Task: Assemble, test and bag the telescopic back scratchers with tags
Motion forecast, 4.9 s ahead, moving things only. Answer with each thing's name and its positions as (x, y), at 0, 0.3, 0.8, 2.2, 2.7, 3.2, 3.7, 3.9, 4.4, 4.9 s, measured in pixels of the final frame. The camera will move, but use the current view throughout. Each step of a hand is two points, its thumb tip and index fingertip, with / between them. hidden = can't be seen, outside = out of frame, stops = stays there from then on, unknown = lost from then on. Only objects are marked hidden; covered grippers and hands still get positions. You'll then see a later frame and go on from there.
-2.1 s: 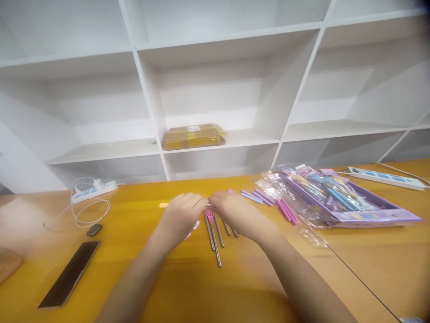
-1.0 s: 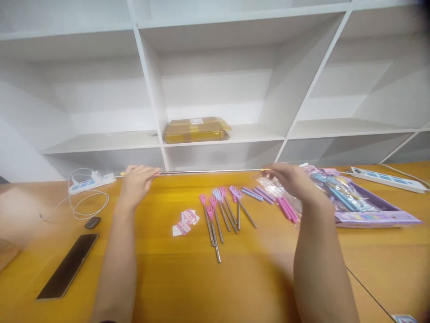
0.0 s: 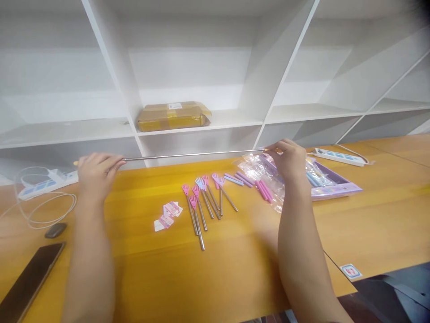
yellow telescopic back scratcher: (188, 154) (188, 156) (190, 159) (185, 185) (178, 186) (179, 187) (178, 187) (174, 183) (172, 183) (175, 177)
left hand: (123, 160)/(122, 160) (123, 161)/(124, 162) (126, 163)/(127, 164) (186, 186)/(184, 189) (181, 186)/(184, 185) (182, 187)/(183, 189) (179, 187)/(183, 188) (177, 185)/(179, 184) (178, 184)/(178, 183) (171, 178)/(171, 180)
right hand: (267, 150)/(265, 151) (268, 150)/(267, 152) (266, 150)/(269, 153) (195, 178)/(200, 184) (193, 186)/(193, 189) (189, 189)/(196, 194) (187, 190)/(196, 194) (190, 185)/(194, 188) (194, 177)/(192, 182) (200, 169)/(200, 175)

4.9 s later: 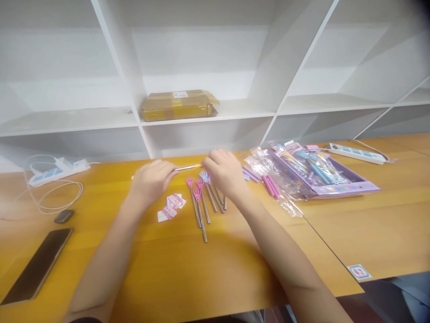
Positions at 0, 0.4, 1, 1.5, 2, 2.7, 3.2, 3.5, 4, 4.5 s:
yellow telescopic back scratcher: (179, 169) (203, 148) (197, 143) (194, 143) (192, 146) (192, 145) (189, 145) (190, 145) (188, 156) (183, 165)
left hand: (176, 170)/(175, 171) (128, 154)/(124, 155) (125, 152)/(103, 154) (114, 154)/(105, 157) (111, 158)/(99, 160) (110, 157)/(103, 157) (107, 155)/(106, 155) (127, 155)/(127, 154) (167, 163)/(170, 160) (176, 168)/(178, 166)
right hand: (206, 161)/(206, 168) (287, 136)/(290, 146) (288, 137)/(294, 141) (286, 138)/(286, 136) (282, 140)/(281, 139) (284, 139)/(283, 137) (285, 138)/(284, 138) (264, 139)/(262, 141) (224, 151)/(217, 154) (206, 162)/(201, 167)

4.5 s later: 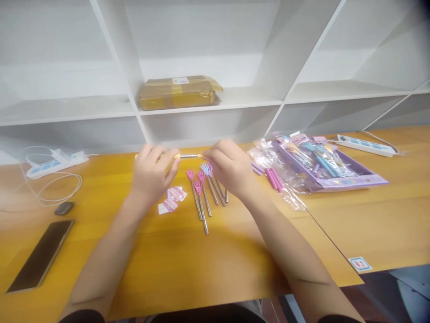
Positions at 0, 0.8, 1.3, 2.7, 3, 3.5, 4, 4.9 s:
yellow telescopic back scratcher: (183, 156) (181, 155) (183, 153) (211, 131) (212, 134) (211, 134) (207, 132) (201, 145)
left hand: (175, 159)/(178, 157) (168, 156)/(167, 154) (169, 159)/(165, 154) (101, 146)/(86, 151) (107, 152)/(93, 156) (98, 149)/(99, 146) (67, 146)/(83, 142) (146, 155)/(156, 154)
right hand: (208, 153)/(202, 158) (211, 154)/(210, 158) (212, 150)/(214, 153) (327, 126)/(330, 119) (326, 128)/(327, 121) (323, 127)/(324, 120) (321, 126)/(322, 120) (247, 131)/(244, 134)

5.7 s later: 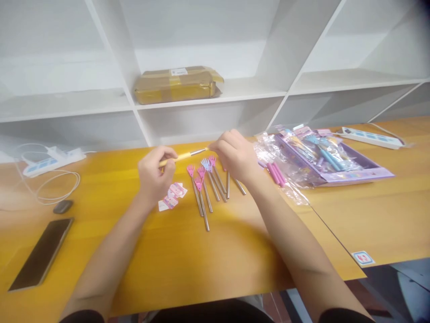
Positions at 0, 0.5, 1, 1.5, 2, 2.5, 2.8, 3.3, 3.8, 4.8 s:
yellow telescopic back scratcher: (190, 154) (199, 176) (186, 199) (181, 200) (183, 204) (170, 207) (167, 205) (168, 201) (178, 205) (202, 215)
clear plastic bag: hidden hidden hidden hidden (281, 150) (209, 158) (175, 205) (180, 207) (173, 201) (170, 205)
left hand: (171, 162)/(176, 161) (198, 188)/(196, 195) (183, 217)/(184, 222) (180, 212)/(182, 220) (182, 213)/(185, 222) (182, 221)/(182, 229) (182, 218)/(190, 214) (182, 216)/(189, 209) unknown
right hand: (217, 145)/(210, 150) (213, 157)/(208, 155) (239, 173)/(233, 172) (284, 169)/(298, 167) (292, 161)/(295, 157) (223, 188)/(222, 192) (195, 240)/(199, 240) (193, 226)/(193, 213) (192, 232)/(196, 228) (204, 213)/(200, 219)

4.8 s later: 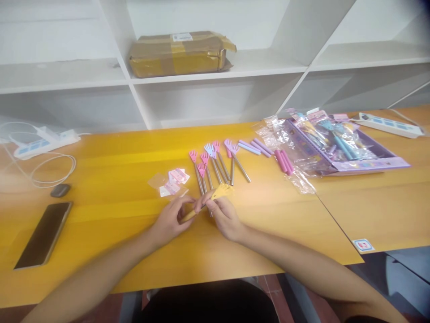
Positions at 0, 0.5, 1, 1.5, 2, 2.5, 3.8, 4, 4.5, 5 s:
yellow telescopic back scratcher: (205, 202) (209, 200) (203, 201) (203, 200) (203, 202) (203, 203) (202, 205) stops
clear plastic bag: (172, 191) (167, 191) (165, 190) (164, 188) (165, 188) (167, 187) (168, 186) (165, 188) (160, 187) (170, 185)
left hand: (194, 219)/(195, 203) (184, 205)/(179, 192) (172, 195)/(165, 185) (169, 192)/(164, 183) (177, 197)/(172, 191) (179, 201)/(175, 192) (188, 207)/(183, 194) (190, 208)/(185, 196) (188, 210)/(188, 199) (183, 204)/(182, 197)
right hand: (209, 200)/(203, 206) (208, 198)/(202, 206) (203, 203)/(198, 201) (204, 200)/(201, 203) (202, 203)/(199, 203) (201, 204)/(199, 189) (200, 207)/(197, 186) (199, 210)/(196, 188) (196, 212)/(194, 190) (198, 210)/(196, 187)

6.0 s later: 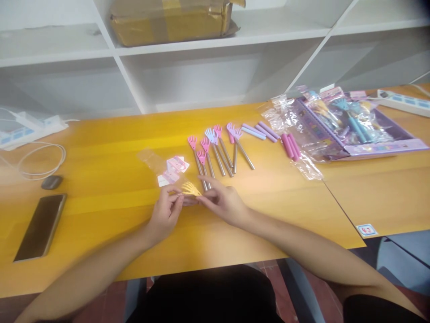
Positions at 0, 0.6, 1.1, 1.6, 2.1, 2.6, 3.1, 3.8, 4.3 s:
yellow telescopic back scratcher: (203, 196) (198, 198) (185, 190) (183, 190) (177, 187) (171, 187) (167, 181) (172, 175) (178, 178)
clear plastic bag: (168, 176) (165, 180) (153, 174) (155, 175) (169, 182) (167, 185) (163, 181) (167, 168) (173, 173)
left hand: (183, 199)/(180, 193) (187, 205)/(193, 196) (173, 192)/(178, 185) (177, 194)/(181, 187) (187, 210)/(194, 194) (189, 218)/(199, 198) (184, 209)/(190, 191) (180, 193)/(182, 184) (186, 199)/(192, 194)
right hand: (199, 198)/(196, 177) (196, 206)/(193, 181) (200, 199)/(197, 199) (204, 204)/(202, 197) (199, 217)/(200, 211) (201, 209)/(192, 210) (201, 204)/(196, 206) (199, 208)/(192, 206) (196, 208)/(200, 208)

